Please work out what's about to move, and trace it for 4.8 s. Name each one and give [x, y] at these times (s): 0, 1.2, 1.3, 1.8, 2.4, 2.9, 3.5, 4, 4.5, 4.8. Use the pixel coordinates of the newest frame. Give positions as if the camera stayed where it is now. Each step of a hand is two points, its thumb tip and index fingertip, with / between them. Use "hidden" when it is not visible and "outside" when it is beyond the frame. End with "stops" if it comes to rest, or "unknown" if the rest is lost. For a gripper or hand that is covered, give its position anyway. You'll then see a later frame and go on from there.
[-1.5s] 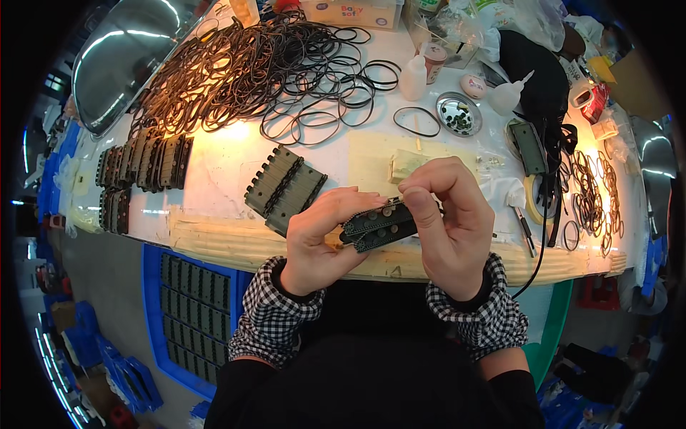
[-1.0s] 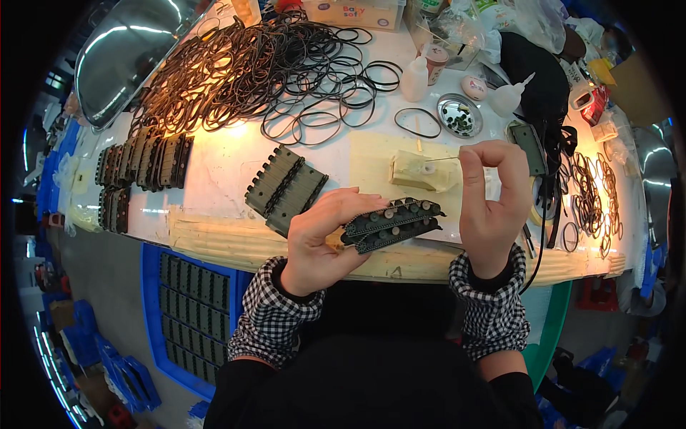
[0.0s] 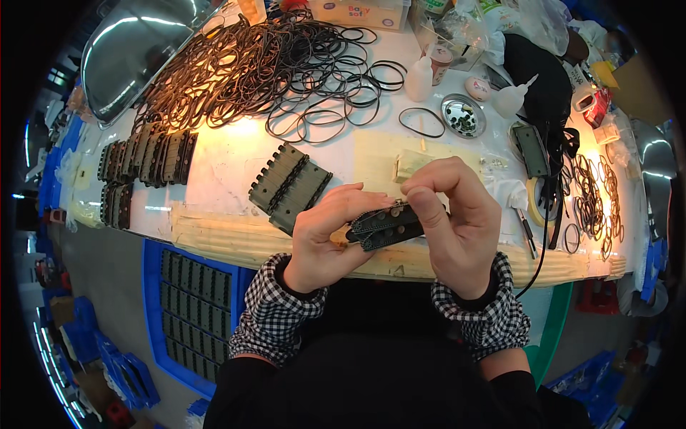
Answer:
dark green model tank chassis: [384, 219] [369, 187] [365, 182] [372, 187] [373, 205] [371, 204] [383, 210] [388, 216] [388, 216] [382, 205]
dark green model tank chassis: [392, 235] [378, 206] [374, 202] [381, 204] [382, 223] [380, 223] [387, 229] [392, 236] [393, 234] [389, 225]
thin needle glue applicator: [397, 205] [434, 215] [433, 221] [437, 225] [376, 216] [373, 217] [443, 164] [403, 222] [404, 221] [459, 169]
left hand: [380, 240]/[387, 204] [359, 220]/[354, 178] [356, 218]/[346, 176] [361, 218]/[356, 179] [373, 228]/[378, 188] [371, 228]/[376, 188] [365, 236]/[370, 201] [381, 242]/[390, 205] [381, 242]/[389, 203] [361, 233]/[368, 195]
right hand: [409, 191]/[416, 190] [481, 184]/[459, 184] [483, 190]/[462, 196] [476, 205]/[461, 199] [390, 210]/[398, 202] [388, 208]/[396, 200] [461, 163]/[470, 162] [417, 213]/[425, 208] [417, 214]/[424, 207] [484, 167]/[487, 168]

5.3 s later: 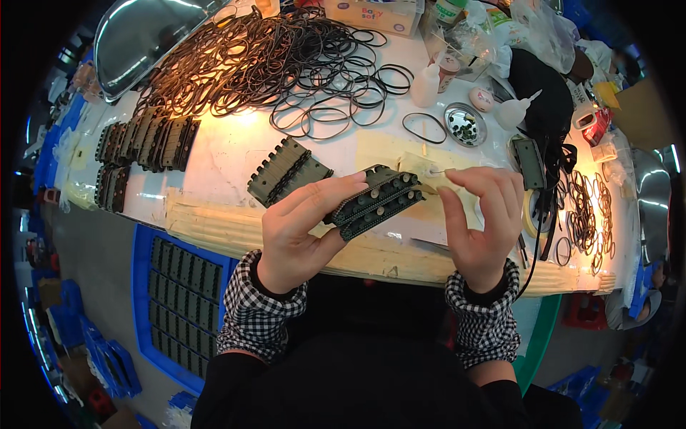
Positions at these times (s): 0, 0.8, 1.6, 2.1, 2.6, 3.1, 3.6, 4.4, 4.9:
dark green model tank chassis: [373, 194] [380, 211] [371, 214] [356, 238] stops
dark green model tank chassis: [381, 213] [394, 223] [370, 240] [401, 236] [387, 230] [387, 237] [387, 233] [368, 206] [382, 214]
thin needle glue applicator: [442, 172] [445, 170] [445, 170] [445, 170] [445, 170] [445, 170] [445, 170] [445, 170] [460, 189]
left hand: [350, 217]/[362, 180] [360, 235]/[384, 200] [369, 256]/[361, 212] [366, 266]/[348, 221] [346, 232]/[365, 228] [353, 240]/[370, 230] [336, 230]/[344, 230] [342, 215]/[344, 199] [358, 222]/[363, 205]
right hand: [444, 187]/[452, 178] [416, 239]/[412, 221] [404, 256]/[393, 233] [417, 263]/[405, 256] [394, 270]/[395, 250] [391, 273]/[390, 260] [411, 261]/[423, 207] [454, 187]/[468, 163] [468, 192]/[474, 190]

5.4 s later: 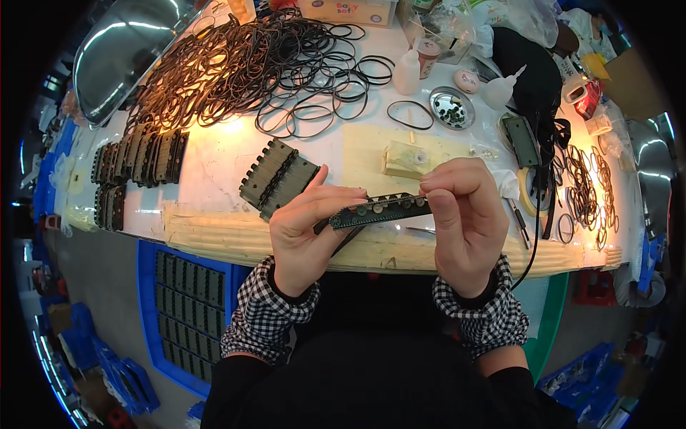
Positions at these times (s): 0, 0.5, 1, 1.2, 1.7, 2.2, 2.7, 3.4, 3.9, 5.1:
dark green model tank chassis: [379, 210] [371, 203] [370, 202] [370, 203] [367, 202] [365, 202] [362, 202] [322, 184] [308, 191] [372, 270]
thin needle glue applicator: [414, 189] [435, 154] [423, 176] [421, 180] [425, 157] [425, 176] [439, 161] [430, 149] stops
green plastic tray with bubble wrap: [544, 314] [544, 314] [544, 314] [544, 314] [544, 314] [544, 314] [544, 314] [544, 314] [544, 314] [508, 332]
left hand: [359, 219]/[362, 205] [347, 213]/[348, 196] stops
right hand: [425, 191]/[429, 186] [452, 150]/[459, 151] [452, 171]/[440, 170] [443, 174]/[437, 172] [438, 155]/[445, 152] [457, 170]/[445, 168] [461, 157]/[460, 158] [437, 148]/[447, 137] [514, 217]/[550, 184] [481, 362]/[478, 358]

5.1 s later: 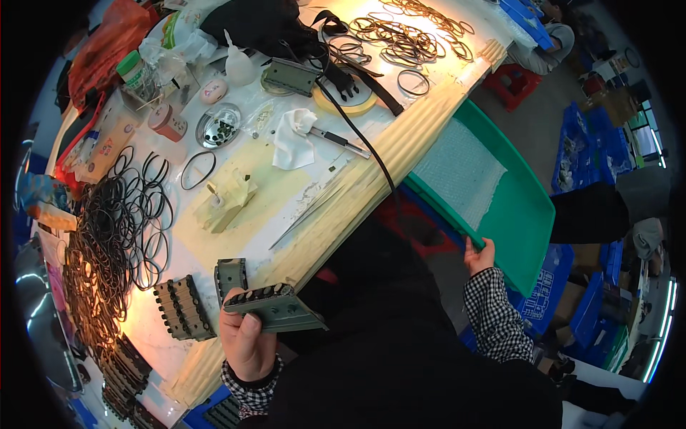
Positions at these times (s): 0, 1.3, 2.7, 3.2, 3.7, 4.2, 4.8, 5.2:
dark green model tank chassis: [274, 309] [321, 291] [494, 136] [507, 250] hidden hidden hidden hidden
green plastic tray with bubble wrap: [478, 191] [471, 192] [458, 183] stops
left hand: [249, 318]/[248, 296] [293, 296]/[292, 283] [370, 278]/[377, 228] [371, 293]/[383, 268] [375, 293]/[386, 271] [378, 287]/[383, 274] [281, 325]/[265, 300] [258, 317]/[232, 315]
right hand: [482, 236]/[477, 235] [520, 222]/[518, 222] [502, 160]/[506, 144] [515, 263]/[518, 256] [502, 264]/[503, 261] [496, 264]/[502, 258] [520, 241]/[521, 230] [543, 162]/[541, 155]

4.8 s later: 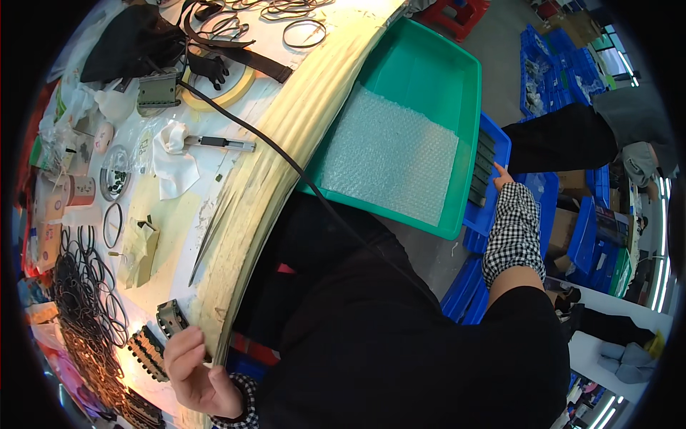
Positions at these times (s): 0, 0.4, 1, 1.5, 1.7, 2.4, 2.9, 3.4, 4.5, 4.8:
dark green model tank chassis: [175, 322] [175, 322] [180, 333] [275, 255] [452, 130] hidden hidden hidden hidden hidden
left hand: [214, 365]/[196, 341] [215, 343]/[188, 350] [206, 339]/[182, 356] [295, 290]/[232, 263] [320, 295]/[239, 229] [284, 285]/[246, 237] [287, 284]/[252, 238] [287, 283]/[253, 240] [288, 277]/[256, 241] [288, 277]/[259, 240]
right hand: [500, 180]/[500, 168] [512, 92]/[508, 84] [384, 105]/[347, 90] [289, 312]/[245, 230] [454, 169]/[425, 108] [472, 225]/[476, 205] [478, 222]/[479, 208] [477, 222]/[480, 200] [488, 179]/[486, 165] [490, 175]/[486, 164]

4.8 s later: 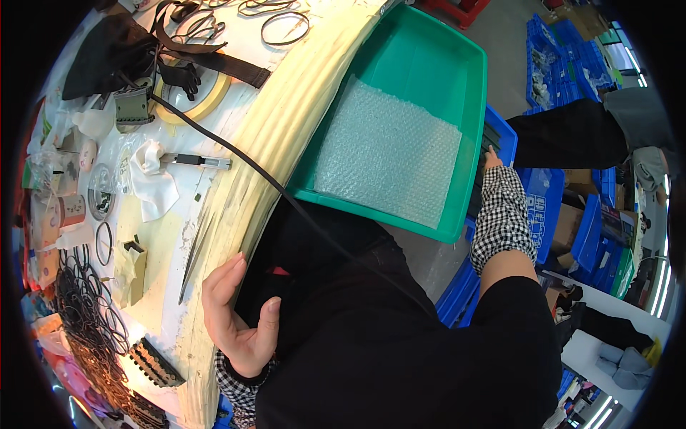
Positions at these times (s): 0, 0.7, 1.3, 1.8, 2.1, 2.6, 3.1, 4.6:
green plastic tray with bubble wrap: [400, 125] [400, 125] [400, 128] [457, 104] [438, 121] [421, 131] [416, 133] [420, 137]
left hand: [274, 295]/[240, 262] [276, 296]/[242, 263] [278, 296]/[243, 267] [318, 292]/[310, 260] [319, 258]/[315, 228] [312, 262]/[312, 236] [308, 264]/[308, 242] [303, 264]/[305, 244]
right hand: [490, 165]/[485, 153] [496, 134]/[486, 142] [469, 119]/[471, 126] [500, 145]/[496, 149] [462, 170]/[459, 169] [453, 191]/[461, 184] [448, 201]/[454, 199] [450, 203]/[457, 199]

